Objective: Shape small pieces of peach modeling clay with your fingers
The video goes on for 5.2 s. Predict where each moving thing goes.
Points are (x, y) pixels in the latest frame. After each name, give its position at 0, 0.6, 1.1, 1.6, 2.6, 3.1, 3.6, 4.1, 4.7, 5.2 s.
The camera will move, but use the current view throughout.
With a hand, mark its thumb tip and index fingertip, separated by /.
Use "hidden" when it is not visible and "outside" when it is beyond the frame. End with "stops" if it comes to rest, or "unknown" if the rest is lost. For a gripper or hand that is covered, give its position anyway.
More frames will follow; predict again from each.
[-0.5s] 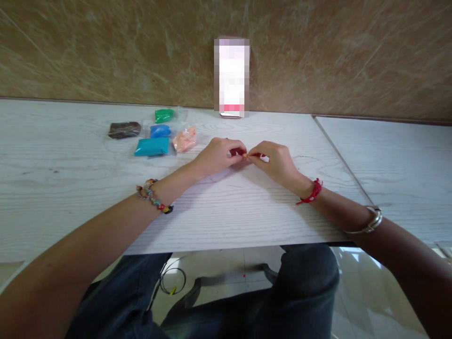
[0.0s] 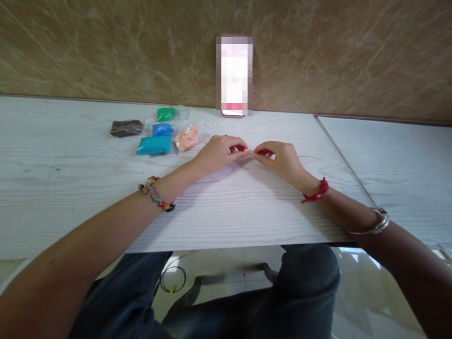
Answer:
elongated piece of peach clay: (251, 153) (250, 155) (246, 160) (247, 164) (249, 166) (249, 167) (248, 168) (249, 165) (255, 150) (257, 146)
left hand: (247, 153)/(247, 153) (247, 156)/(245, 155) (246, 164)/(244, 159) (246, 167)/(241, 157) (249, 169)/(246, 168) (249, 170)/(247, 168) (249, 171)/(246, 167) (247, 167)/(244, 163) (226, 139)/(226, 142) (239, 149)/(239, 145)
right hand: (255, 157)/(252, 155) (253, 159)/(251, 159) (253, 165)/(246, 163) (253, 171)/(246, 165) (251, 166)/(250, 169) (253, 165)/(251, 169) (251, 169)/(251, 171) (255, 166)/(252, 167) (260, 155)/(261, 159) (259, 151)/(260, 155)

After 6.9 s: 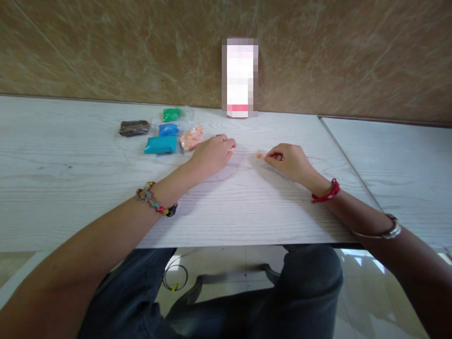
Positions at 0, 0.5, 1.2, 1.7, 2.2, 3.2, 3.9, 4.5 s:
left hand: (230, 151)/(231, 151) (230, 151)/(229, 151) (225, 150)/(223, 153) (236, 148)/(235, 146) (241, 151)/(239, 151) stops
right hand: (265, 158)/(266, 163) (270, 157)/(268, 161) (267, 134)/(262, 136) (250, 149)/(247, 145) (247, 150)/(245, 152) (248, 144)/(246, 152) (249, 146)/(246, 152) (248, 148)/(248, 152)

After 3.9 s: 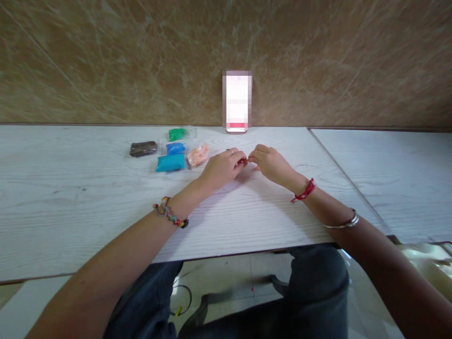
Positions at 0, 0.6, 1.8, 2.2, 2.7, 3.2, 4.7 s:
left hand: (244, 162)/(244, 163) (243, 162)/(243, 163) (241, 164)/(240, 164) (242, 166)/(242, 166) (251, 169)/(258, 168) (251, 165)/(257, 165) (248, 166)/(254, 166)
right hand: (250, 159)/(247, 164) (250, 161)/(250, 164) (253, 160)/(252, 162) (265, 158)/(263, 164) (266, 167)/(262, 171) (260, 163)/(259, 167) (259, 164)/(256, 167)

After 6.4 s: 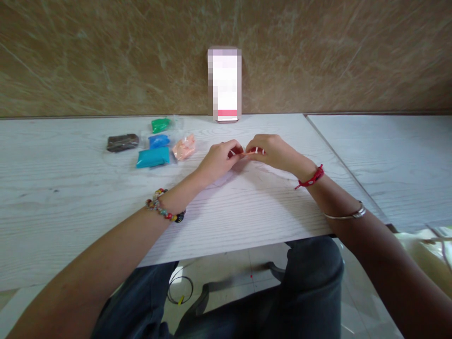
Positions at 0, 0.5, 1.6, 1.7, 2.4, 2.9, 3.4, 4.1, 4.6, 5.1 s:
elongated piece of peach clay: (245, 154) (243, 156) (240, 161) stops
left hand: (244, 156)/(243, 156) (241, 157)/(243, 156) (234, 158)/(240, 154) (234, 158)/(241, 155) (236, 159)/(241, 158) (237, 161)/(239, 158) (239, 161)/(239, 158) (234, 149)/(235, 147) (241, 152)/(240, 153) (240, 152)/(239, 154)
right hand: (247, 155)/(246, 156) (246, 155)/(245, 158) (247, 160)/(247, 165) (248, 161)/(247, 166) (248, 161)/(249, 165) (248, 161)/(248, 166) (255, 151)/(253, 149) (245, 151)/(244, 153) stops

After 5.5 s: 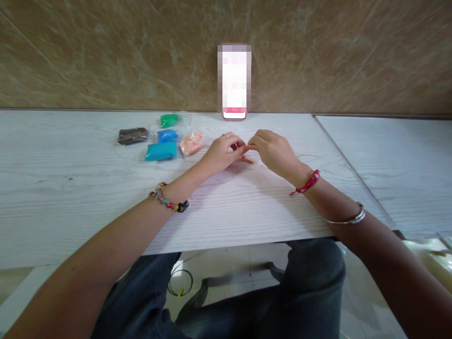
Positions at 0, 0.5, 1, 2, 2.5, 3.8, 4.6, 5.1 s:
left hand: (247, 147)/(245, 152) (242, 148)/(244, 151) (238, 143)/(236, 146) (235, 151)/(233, 149) stops
right hand: (248, 146)/(248, 150) (248, 146)/(247, 149) (260, 136)/(257, 140) (257, 159)/(251, 152) (260, 162)/(253, 157) (259, 153)/(255, 156) (259, 159)/(252, 157) (262, 164)/(256, 158)

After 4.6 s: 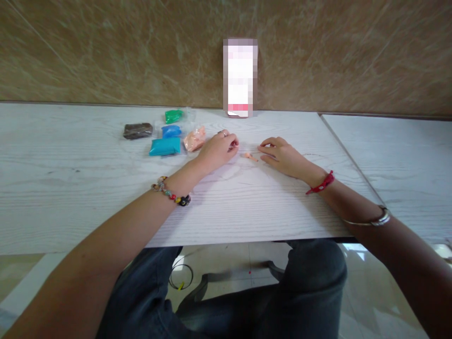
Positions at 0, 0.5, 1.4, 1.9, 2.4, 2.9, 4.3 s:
left hand: (237, 147)/(237, 147) (237, 147)/(237, 146) (236, 147)/(236, 147) (236, 147)/(236, 147) (236, 148)/(237, 147) (236, 148)/(237, 147) (253, 157)/(250, 155)
right hand: (263, 157)/(255, 155) (265, 162)/(259, 156) (272, 154)/(263, 148) (273, 159)/(258, 157) (276, 153)/(261, 151) (268, 152)/(262, 155) (254, 155)/(251, 157)

